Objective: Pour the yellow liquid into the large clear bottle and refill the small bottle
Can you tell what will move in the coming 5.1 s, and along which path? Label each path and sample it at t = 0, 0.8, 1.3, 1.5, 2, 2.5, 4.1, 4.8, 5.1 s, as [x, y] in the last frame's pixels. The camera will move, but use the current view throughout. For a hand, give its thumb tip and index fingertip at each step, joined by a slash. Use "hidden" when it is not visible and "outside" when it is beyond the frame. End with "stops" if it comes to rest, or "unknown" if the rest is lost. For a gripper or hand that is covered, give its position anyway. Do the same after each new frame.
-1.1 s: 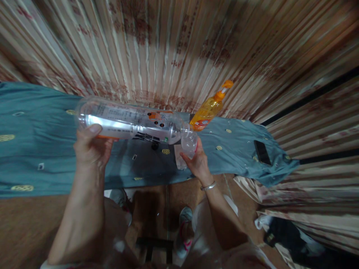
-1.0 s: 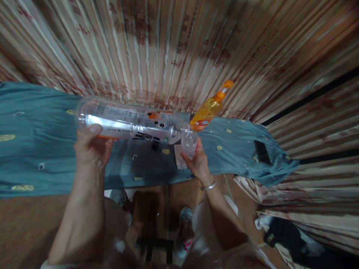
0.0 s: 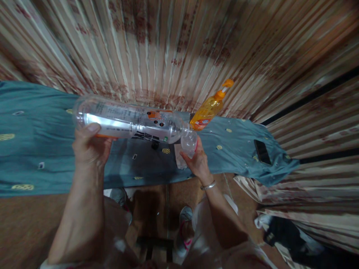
left hand: [101, 124]/[91, 100] [101, 124]/[85, 96] [102, 125]/[88, 97] [100, 124]/[88, 96] [102, 124]/[87, 92] [100, 123]/[82, 91] [102, 123]/[89, 95] [101, 124]/[79, 90] [100, 123]/[82, 90]

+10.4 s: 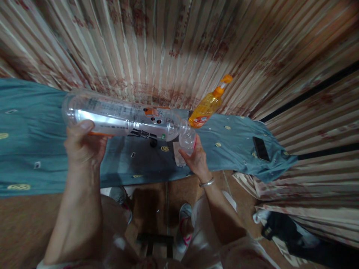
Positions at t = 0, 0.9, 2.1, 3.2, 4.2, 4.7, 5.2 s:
left hand: [94, 120]/[75, 87] [95, 122]/[75, 88] [96, 122]/[79, 92] [97, 125]/[83, 105] stops

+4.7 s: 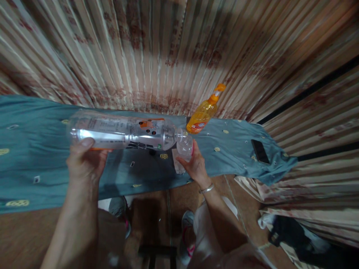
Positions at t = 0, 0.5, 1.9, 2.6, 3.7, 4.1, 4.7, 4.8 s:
left hand: [95, 140]/[85, 123] [95, 140]/[84, 123] [95, 139]/[84, 118] [96, 140]/[79, 115] [95, 138]/[80, 114] [96, 138]/[81, 116] [95, 138]/[80, 115] [96, 137]/[83, 116]

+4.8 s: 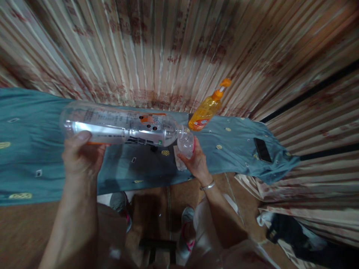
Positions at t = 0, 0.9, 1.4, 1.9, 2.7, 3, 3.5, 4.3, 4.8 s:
left hand: [95, 131]/[82, 109] [94, 132]/[77, 105] [93, 131]/[77, 105] [93, 133]/[74, 104] [96, 131]/[80, 107] [96, 131]/[79, 105] [96, 130]/[81, 106] [96, 131]/[82, 109] [95, 132]/[78, 109]

